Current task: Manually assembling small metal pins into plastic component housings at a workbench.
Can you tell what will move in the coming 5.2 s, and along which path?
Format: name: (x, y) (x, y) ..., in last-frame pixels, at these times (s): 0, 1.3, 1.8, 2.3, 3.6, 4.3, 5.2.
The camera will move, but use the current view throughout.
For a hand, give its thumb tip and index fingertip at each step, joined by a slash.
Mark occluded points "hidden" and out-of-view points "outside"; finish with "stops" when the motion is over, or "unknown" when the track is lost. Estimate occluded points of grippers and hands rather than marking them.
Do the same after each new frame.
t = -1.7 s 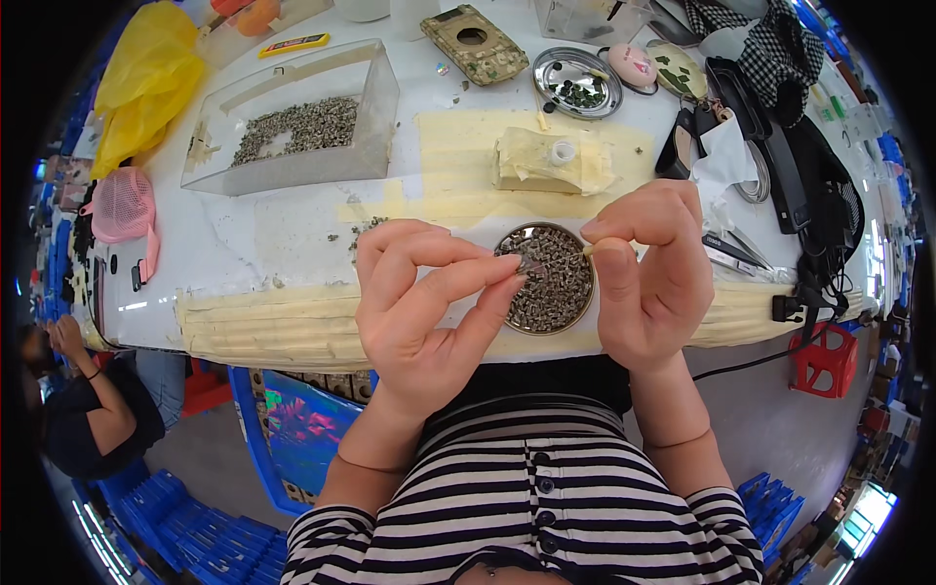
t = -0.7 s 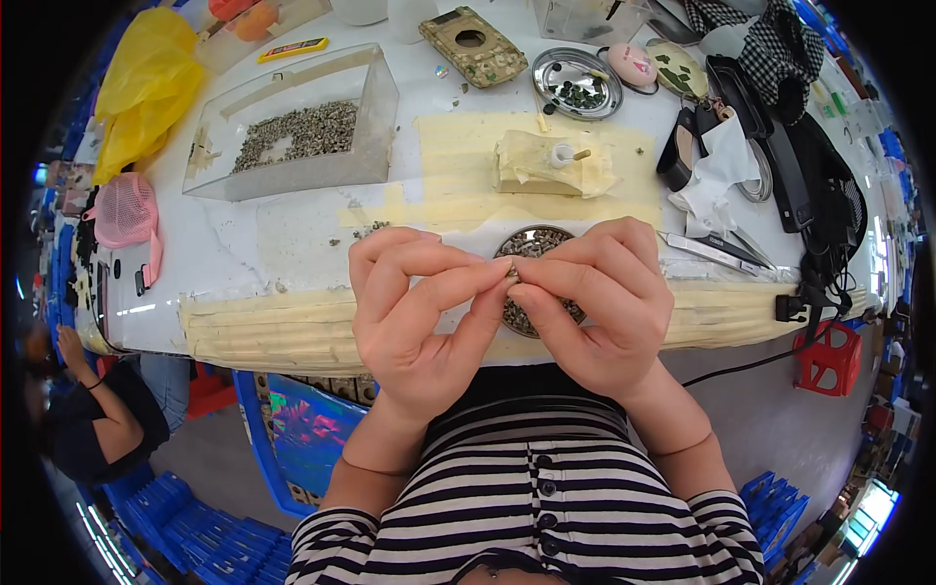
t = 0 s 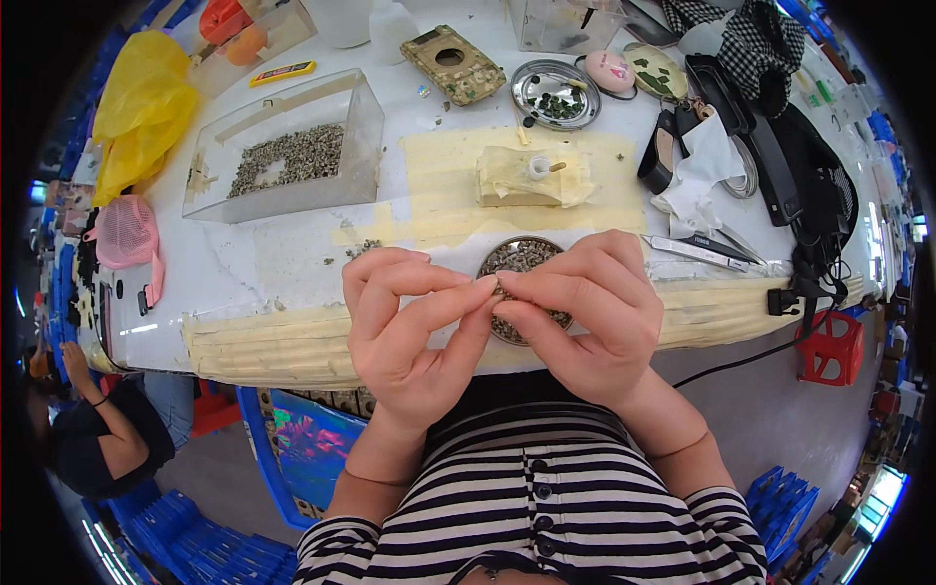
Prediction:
right hand: (501, 308)/(510, 283) (496, 318)/(514, 290) (496, 317)/(513, 296) (494, 322)/(508, 299) (523, 290)/(540, 288) (507, 324)/(499, 293) (491, 337)/(495, 294)

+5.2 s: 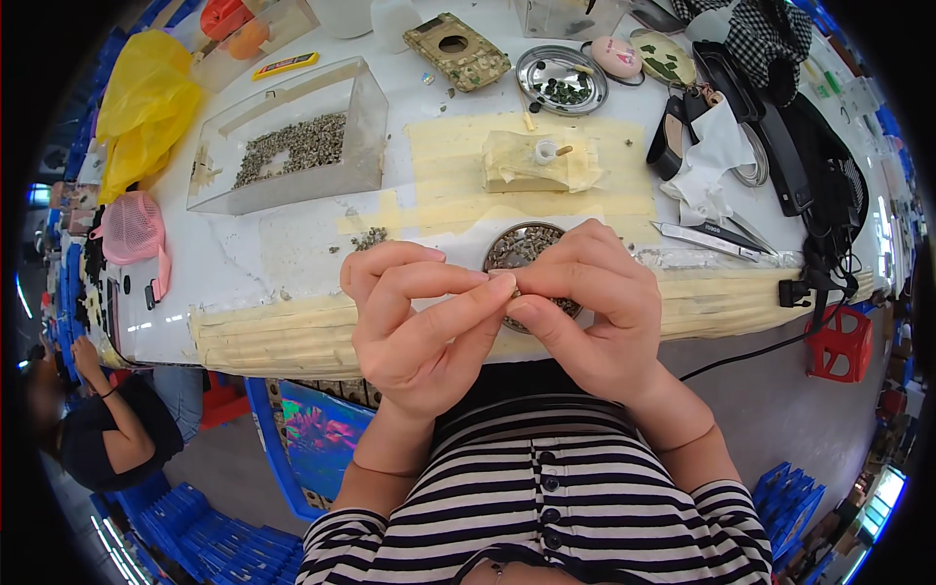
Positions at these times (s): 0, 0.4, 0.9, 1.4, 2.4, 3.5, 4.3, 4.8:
right hand: (498, 325)/(503, 281) (505, 313)/(510, 280) (507, 309)/(518, 275) (500, 305)/(515, 275) (501, 305)/(519, 271) (496, 311)/(522, 276) (492, 298)/(515, 270) (500, 298)/(523, 274)

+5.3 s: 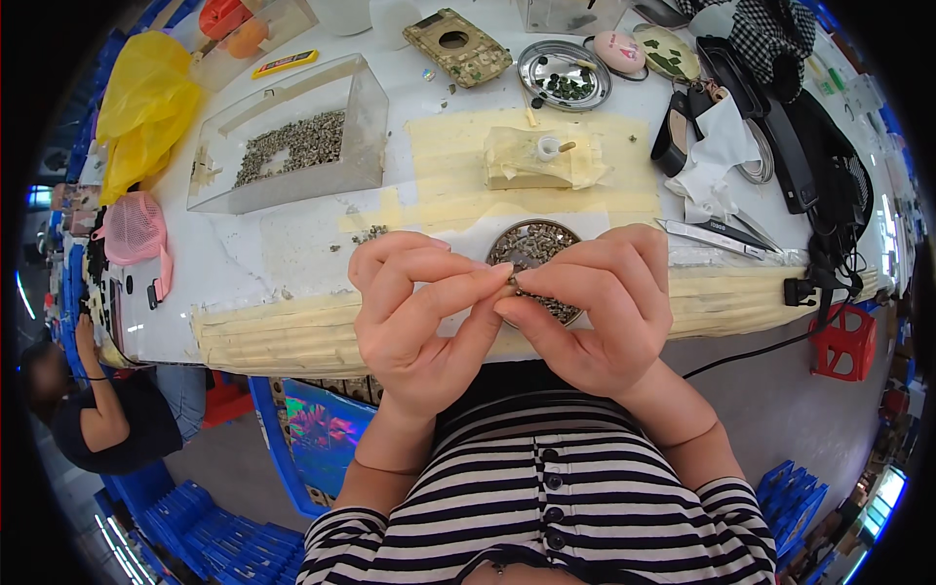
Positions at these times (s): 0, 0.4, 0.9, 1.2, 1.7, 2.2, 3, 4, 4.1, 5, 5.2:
right hand: (497, 303)/(525, 282) (524, 272)/(540, 267) (521, 303)/(532, 284) (515, 302)/(526, 269) (503, 308)/(516, 284) (500, 296)/(517, 263) (501, 296)/(523, 265) (499, 304)/(519, 270) (500, 298)/(521, 271) (501, 294)/(518, 261) (507, 290)/(526, 263)

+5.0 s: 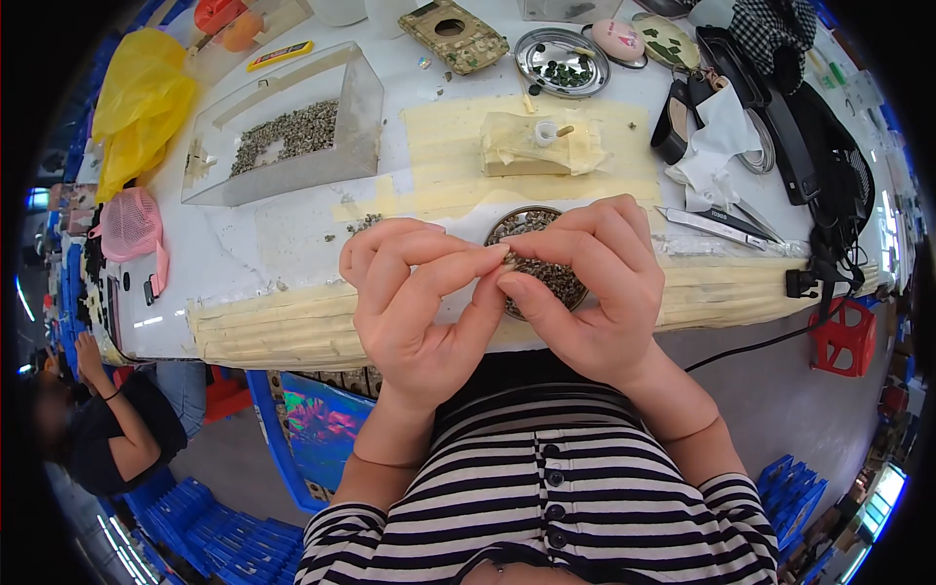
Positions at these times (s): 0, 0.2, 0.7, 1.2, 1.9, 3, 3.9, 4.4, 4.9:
needle applicator with tan handle: (565, 130) (565, 130) (565, 130) (565, 130) (565, 130) (565, 130) (613, 172) (570, 228) (569, 229)
right hand: (498, 282)/(515, 248) (505, 278)/(524, 250) (508, 279)/(524, 248) (508, 277)/(528, 249) (508, 277)/(528, 249) (525, 253)/(536, 247) (605, 163)/(622, 162) (561, 217)/(584, 215) (561, 217)/(582, 215)

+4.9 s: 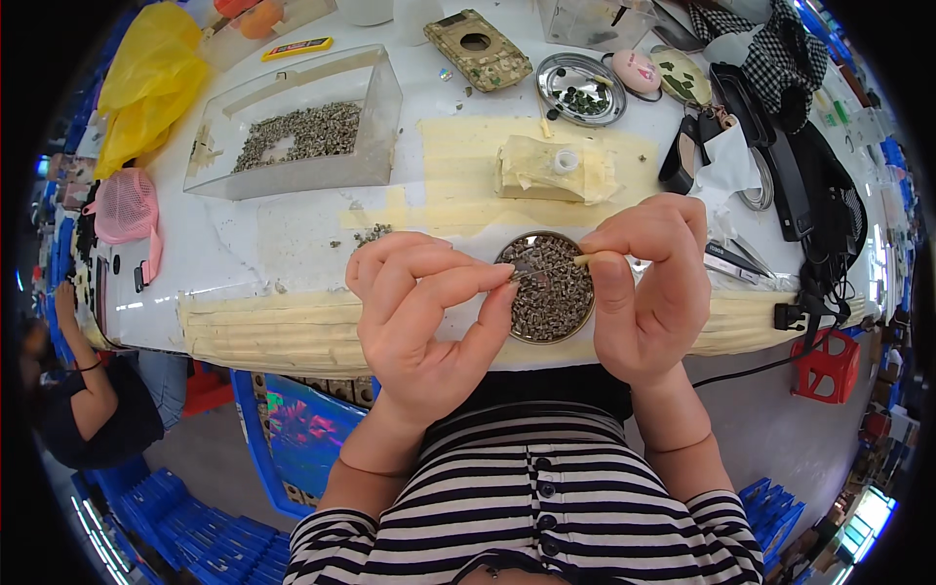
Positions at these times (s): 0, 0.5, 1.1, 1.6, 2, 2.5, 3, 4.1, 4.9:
needle applicator with tan handle: (582, 259) (619, 150) (582, 146) stops
tiny gray plastic link assembly: (511, 276) (509, 277) (514, 280) (524, 292) (517, 288) (527, 292) stops
right hand: (575, 246)/(594, 246) (623, 147)/(640, 148) (516, 303)/(525, 271) (512, 320)/(516, 276) (515, 318)/(530, 288) (508, 315)/(534, 290) (507, 316)/(529, 283) (527, 299)/(546, 286) (524, 306)/(533, 279)

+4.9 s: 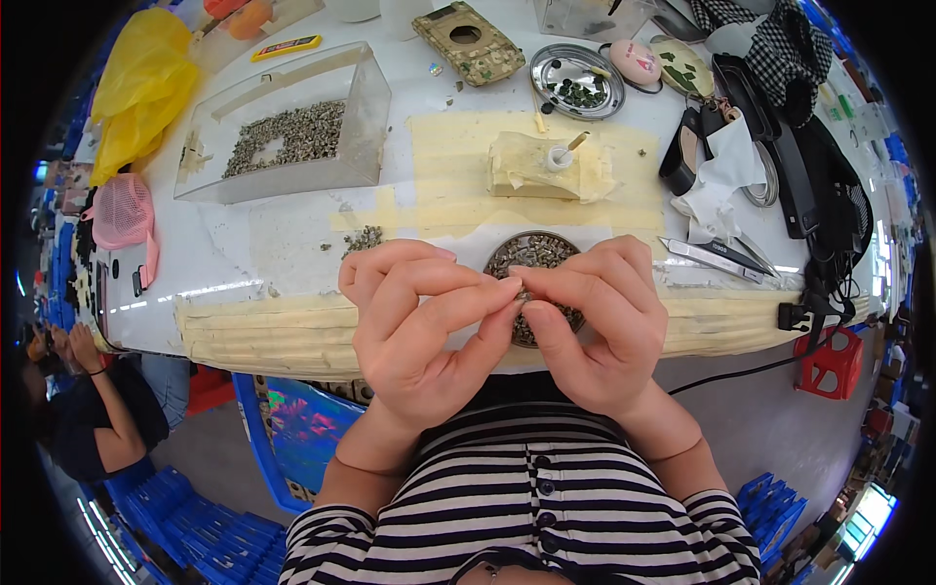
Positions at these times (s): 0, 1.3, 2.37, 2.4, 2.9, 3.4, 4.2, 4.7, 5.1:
right hand: (518, 309)/(526, 282) (508, 310)/(525, 285) (528, 292)/(537, 289) (528, 293)/(537, 290) (529, 298)/(532, 292) (529, 293)/(529, 286) (518, 309)/(533, 289) (517, 307)/(524, 291) (535, 297)/(544, 290)

